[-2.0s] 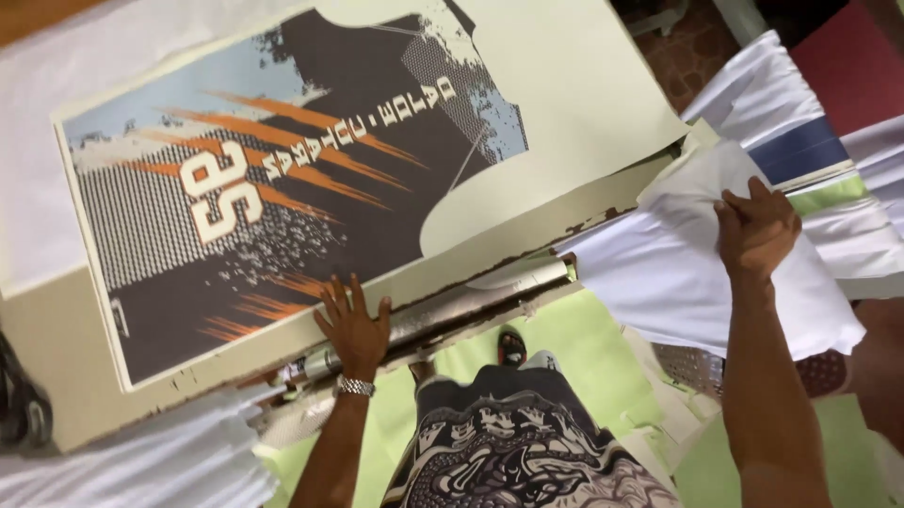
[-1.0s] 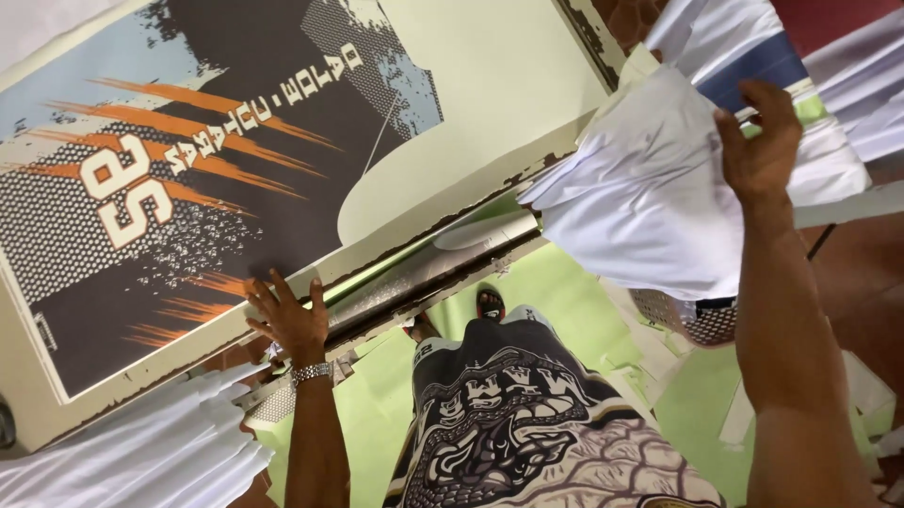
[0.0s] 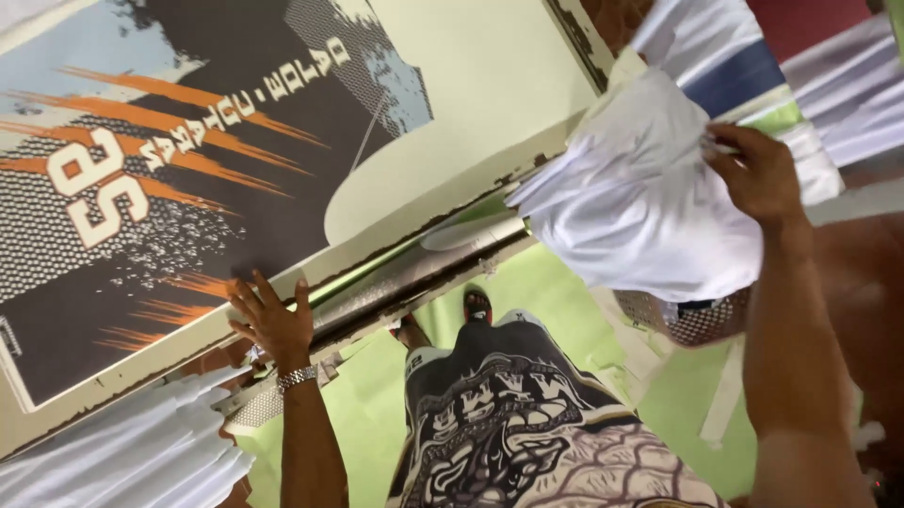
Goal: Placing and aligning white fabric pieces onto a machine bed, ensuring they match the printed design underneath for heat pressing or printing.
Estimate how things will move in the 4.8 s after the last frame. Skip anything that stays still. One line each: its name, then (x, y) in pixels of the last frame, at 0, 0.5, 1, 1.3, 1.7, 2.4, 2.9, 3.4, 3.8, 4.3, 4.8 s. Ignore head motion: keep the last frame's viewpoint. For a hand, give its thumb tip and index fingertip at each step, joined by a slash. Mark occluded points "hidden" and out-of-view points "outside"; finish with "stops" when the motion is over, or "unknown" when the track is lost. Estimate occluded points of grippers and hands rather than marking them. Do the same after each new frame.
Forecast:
white fabric piece: (653, 190) (635, 194) (615, 198) (586, 267) (536, 284) (397, 317) (293, 338) (289, 331) (302, 346) (286, 338) (276, 316)
left hand: (301, 279)/(252, 270) (313, 272)/(262, 266) (460, 268)/(429, 223) (580, 285)/(581, 277) (434, 280)/(437, 269) (229, 456)/(212, 432) (93, 434)/(99, 429) (148, 449)/(112, 417) (134, 485)/(139, 455) (74, 480)/(51, 476) (88, 419)/(61, 393)

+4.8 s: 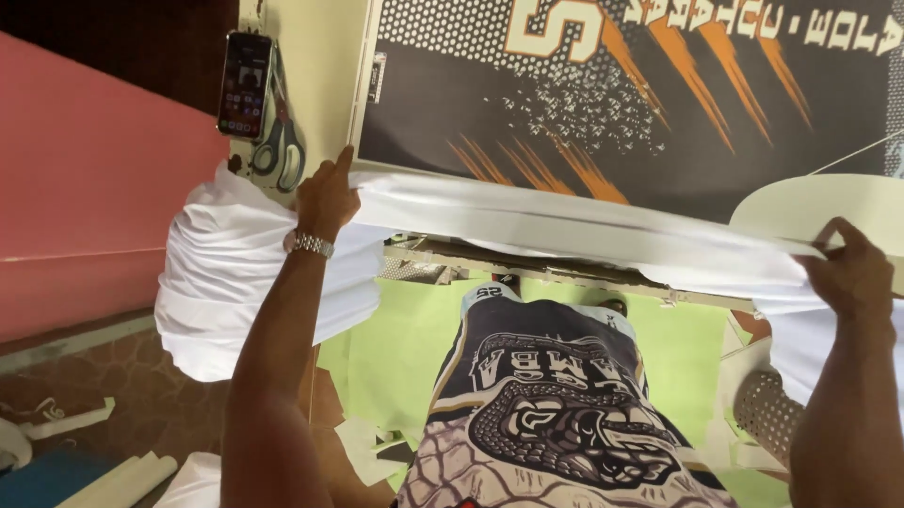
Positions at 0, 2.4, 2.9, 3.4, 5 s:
white fabric piece: (579, 229) hidden outside outside (670, 18)

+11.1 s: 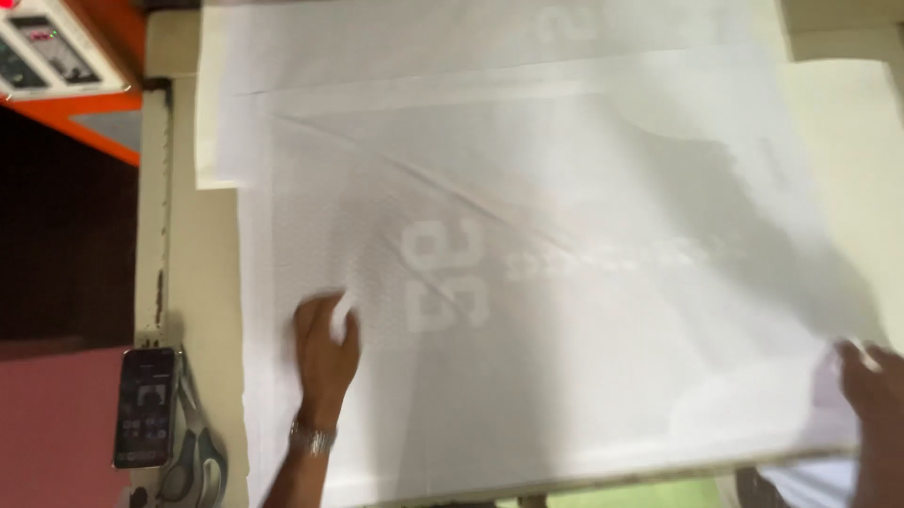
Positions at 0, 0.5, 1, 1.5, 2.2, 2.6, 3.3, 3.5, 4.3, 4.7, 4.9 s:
white fabric piece: (537, 268) (544, 257) (572, 273) (568, 271) (566, 280) (546, 273) (559, 267) (569, 267) (521, 281) stops
left hand: (351, 314)/(341, 292) (294, 466)/(256, 453) (332, 459)/(272, 464) (327, 502)/(276, 499) (343, 478)/(318, 467) (419, 447)/(386, 437) (425, 451)/(392, 439) (427, 449)/(394, 437) outside outside outside
right hand: (840, 336)/(868, 336) (843, 332)/(885, 341) (852, 381)/(894, 369) (884, 404)/outside (867, 367)/(880, 358) (730, 153)/(734, 134) (770, 85)/(793, 58) (795, 129)/(811, 125) (785, 482)/outside outside (619, 485)/(619, 479)

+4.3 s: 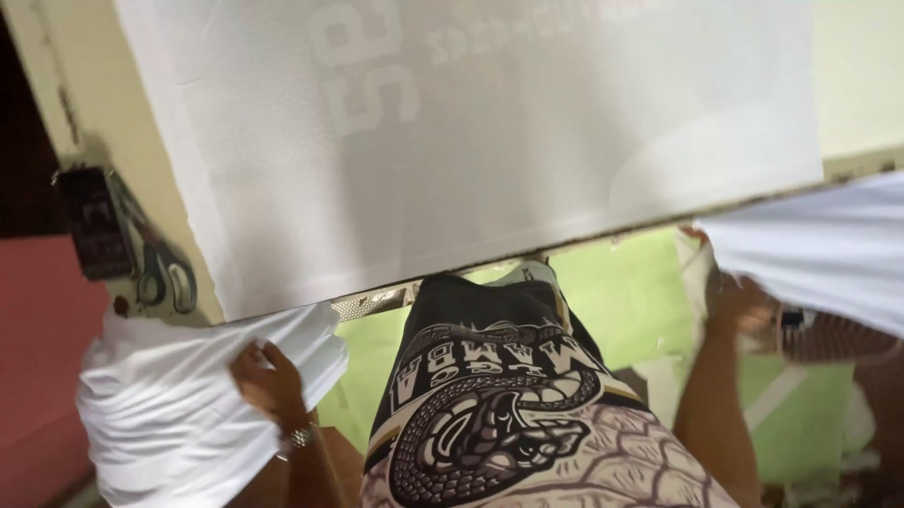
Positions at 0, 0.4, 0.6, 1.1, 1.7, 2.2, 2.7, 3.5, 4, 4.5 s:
left hand: (261, 343)/(260, 344) (397, 343)/(399, 343) (359, 338)/(352, 332) (74, 447)/(74, 460) (73, 463)/(92, 453) (71, 468)/(81, 462) (69, 447)/(72, 456) (92, 177)/(50, 169) (48, 176)/(6, 177) (257, 284)/(262, 280)
right hand: (724, 263)/(725, 292) (556, 338)/(549, 330) (570, 284)/(572, 282) (550, 326)/(552, 322) (578, 347)/(572, 347) (564, 342)/(562, 330) (503, 321)/(505, 318) (502, 341)/(502, 321) (497, 324)/(498, 318) (500, 322)/(505, 321)

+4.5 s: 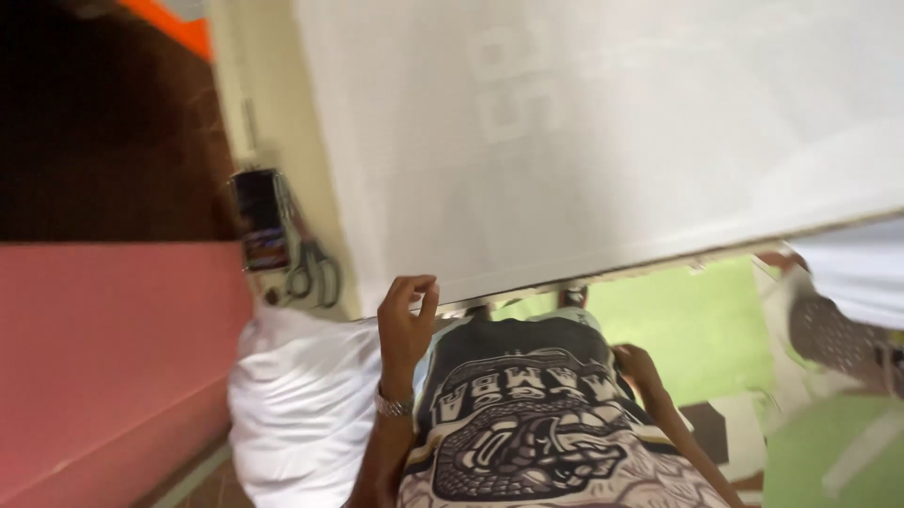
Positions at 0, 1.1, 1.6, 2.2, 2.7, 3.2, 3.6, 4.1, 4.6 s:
left hand: (434, 286)/(436, 282) (460, 299)/(430, 290) (454, 299)/(437, 290) (437, 300)/(433, 296) (419, 239)/(412, 235) stops
right hand: (604, 342)/(604, 342) (880, 176)/(862, 205) unknown

